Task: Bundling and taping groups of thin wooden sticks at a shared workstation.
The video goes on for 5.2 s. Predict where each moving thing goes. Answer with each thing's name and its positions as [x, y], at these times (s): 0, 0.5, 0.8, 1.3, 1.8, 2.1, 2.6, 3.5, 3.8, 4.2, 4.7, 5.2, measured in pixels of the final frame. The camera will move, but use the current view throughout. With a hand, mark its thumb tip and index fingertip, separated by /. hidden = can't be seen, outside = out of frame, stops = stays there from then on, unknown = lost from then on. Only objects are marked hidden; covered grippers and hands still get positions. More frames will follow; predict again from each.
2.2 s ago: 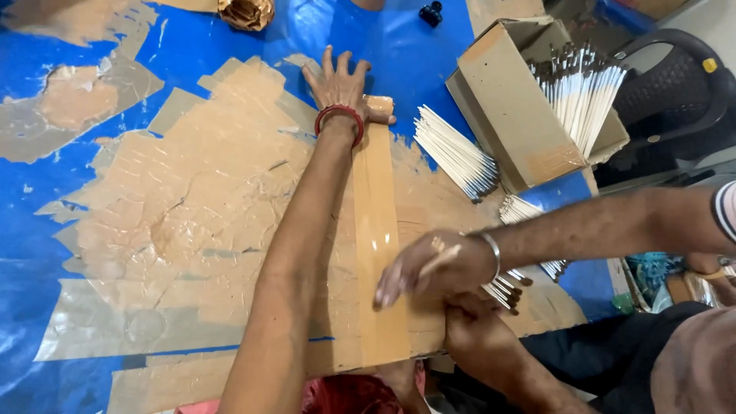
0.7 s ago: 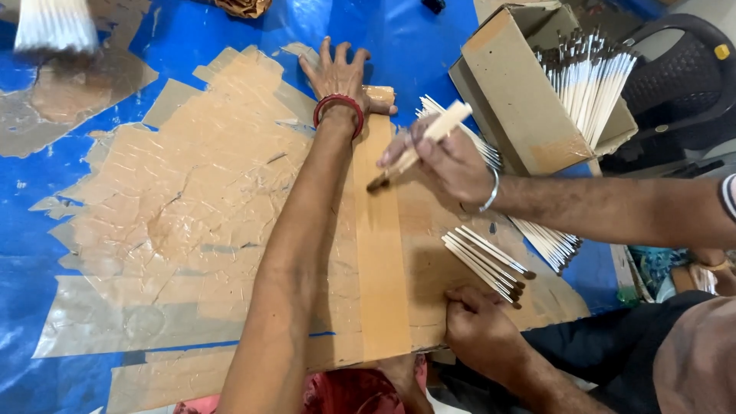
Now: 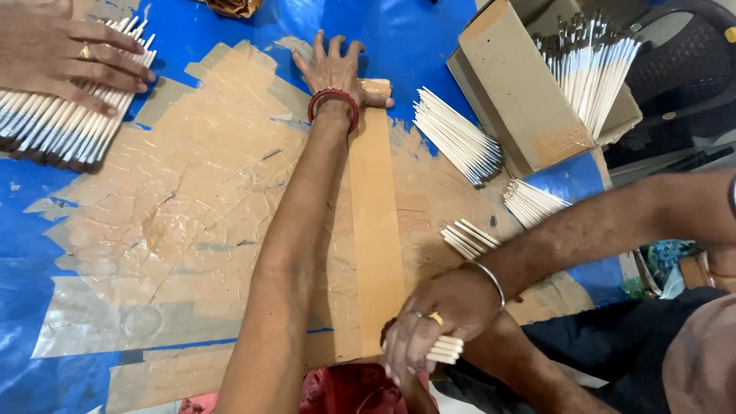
bundle of thin wooden brushes: [458, 137] [458, 137] [458, 137] [458, 137] [458, 137] [458, 137] [458, 137] [458, 137] [458, 137] [458, 137] [459, 166] [504, 167]
left hand: [392, 111]/[361, 47] [388, 111]/[358, 49] [365, 105]/[357, 51] [388, 117]/[357, 53] [385, 112]/[359, 51] [390, 114]/[358, 51] [387, 118]/[356, 54] [383, 115]/[356, 59] [377, 107]/[353, 64] [375, 96]/[356, 69] [392, 104]/[361, 76] [392, 104]/[362, 74]
right hand: [463, 311]/[471, 301] [464, 299]/[496, 295] [460, 301]/[498, 297] [463, 297]/[496, 297] [469, 317]/[481, 305] [464, 302]/[498, 301] [486, 281]/[489, 247] [344, 385]/[364, 339] [375, 411]/[389, 357] [442, 193]/[457, 163] [438, 170]/[446, 150] [458, 177]/[457, 168]

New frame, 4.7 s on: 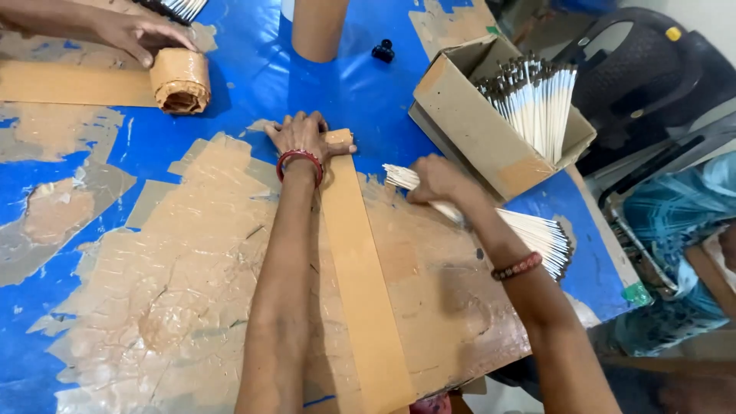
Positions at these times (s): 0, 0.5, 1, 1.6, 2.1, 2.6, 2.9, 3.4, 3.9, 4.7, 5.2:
bundle of thin wooden brushes: [435, 195] [477, 189] [393, 211] [359, 182] [415, 392] [373, 407] [385, 321] [341, 162] [343, 161] [425, 386] [384, 229]
rolled-up end of brown tape strip: [337, 141] [338, 139] [340, 137] [338, 142] [340, 137] [332, 135] [333, 136] [334, 131] [335, 132] [331, 130] [331, 122]
left hand: [358, 153]/[325, 133] [358, 153]/[326, 132] [357, 152]/[325, 132] [329, 136]/[321, 126] [359, 149]/[320, 123] [354, 148]/[318, 119] [351, 148]/[316, 122] [343, 140]/[316, 120] [336, 138]/[320, 123] [350, 140]/[310, 117] [349, 134]/[309, 112]
right hand: [415, 203]/[419, 183] [436, 206]/[434, 198] [373, 240]/[367, 230] [325, 165]/[346, 172] [437, 410]/[439, 411] outside [379, 315]/[387, 313] [328, 135]/[342, 147] [328, 135]/[347, 144] [438, 397]/[469, 399] [387, 227]/[390, 224]

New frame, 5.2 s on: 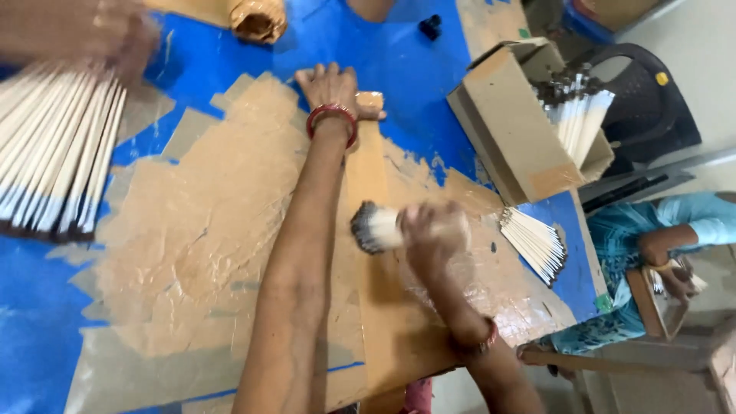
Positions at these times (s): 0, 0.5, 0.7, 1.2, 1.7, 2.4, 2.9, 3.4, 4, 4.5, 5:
bundle of thin wooden brushes: [405, 228] [406, 106] [390, 190] outside [417, 275] [412, 142] [441, 391] [435, 365] [399, 140] [396, 203] [416, 411]
left hand: [384, 121]/[347, 88] [359, 106]/[349, 85] [371, 108]/[349, 78] [388, 125]/[349, 84] [382, 120]/[343, 83] [373, 116]/[342, 82] [384, 119]/[344, 80] [381, 120]/[343, 80] [380, 120]/[347, 84] [372, 122]/[343, 87] [381, 122]/[348, 91]
right hand: [409, 226]/[412, 225] [388, 77]/[406, 85] [391, 161]/[408, 167] outside [431, 246]/[441, 249] [411, 132]/[425, 139] outside [443, 349]/[449, 346] [390, 107]/[408, 118] [391, 186]/[403, 188] outside

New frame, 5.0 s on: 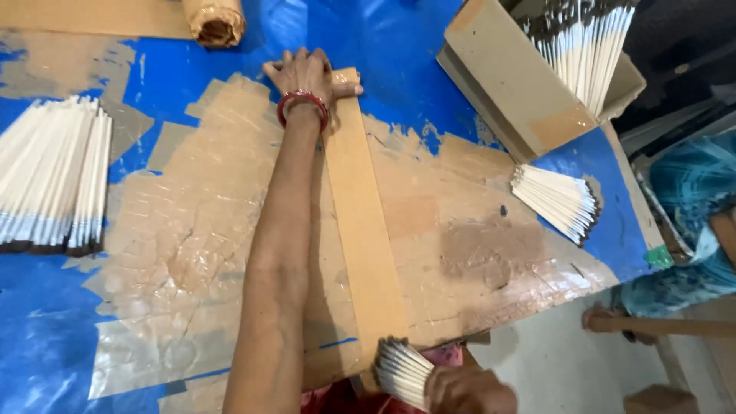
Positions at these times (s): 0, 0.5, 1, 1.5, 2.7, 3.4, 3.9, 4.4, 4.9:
bundle of thin wooden brushes: [423, 380] [416, 277] [397, 186] [460, 162] [466, 169] stops
brown packing tape roll: [382, 387] [382, 387] [382, 387] [382, 387] [382, 387] [382, 387] [382, 387] [383, 397] outside
rolled-up end of brown tape strip: [344, 82] [341, 84] [334, 94] [340, 102] [384, 251] [381, 282] [384, 298] [395, 337] [404, 338]
left hand: [363, 93]/[325, 68] [349, 94]/[327, 66] [351, 101]/[326, 82] [354, 89]/[334, 89] [365, 264]/[376, 248] [358, 299]/[374, 269] [377, 310]/[375, 283] [377, 366]/[391, 345] [378, 361]/[395, 332]
right hand: [461, 406]/[465, 411] [412, 277]/[412, 279] [401, 143]/[413, 149] [405, 172]/[424, 134] [371, 170]/[382, 166] [396, 322]/[372, 304] [449, 399]/[436, 382] [395, 402]/[389, 356] outside/[387, 396]

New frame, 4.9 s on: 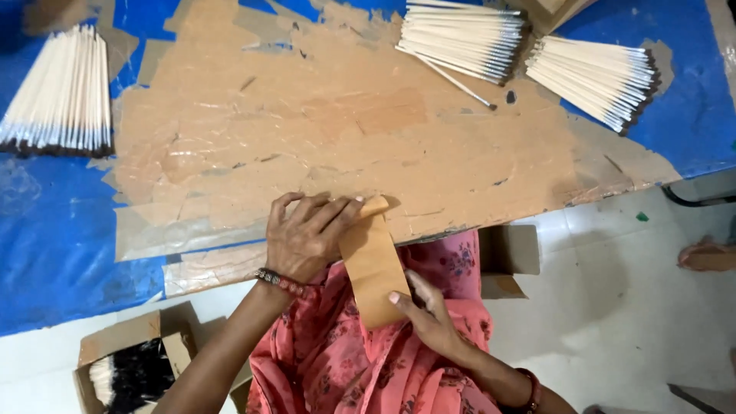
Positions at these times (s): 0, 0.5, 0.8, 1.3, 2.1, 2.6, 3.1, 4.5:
bundle of thin wooden brushes: [595, 78] [595, 78] [595, 78] [595, 78] [580, 85] [623, 89] [650, 86] outside
brown packing tape roll: [381, 297] [374, 290] [395, 277] [390, 286] [370, 264] stops
rolled-up end of brown tape strip: [369, 208] [371, 213] [369, 93] outside outside outside outside outside
left hand: [345, 229]/[357, 200] [365, 226]/[363, 188] [355, 107]/[349, 78] [306, 2]/outside [312, 6]/outside outside outside outside
right hand: [386, 298]/[382, 277] [389, 298]/[387, 271] [424, 320]/[409, 281] [424, 309]/[409, 279] [567, 102]/[572, 40] [590, 93]/[596, 65] [572, 108]/[581, 104] outside

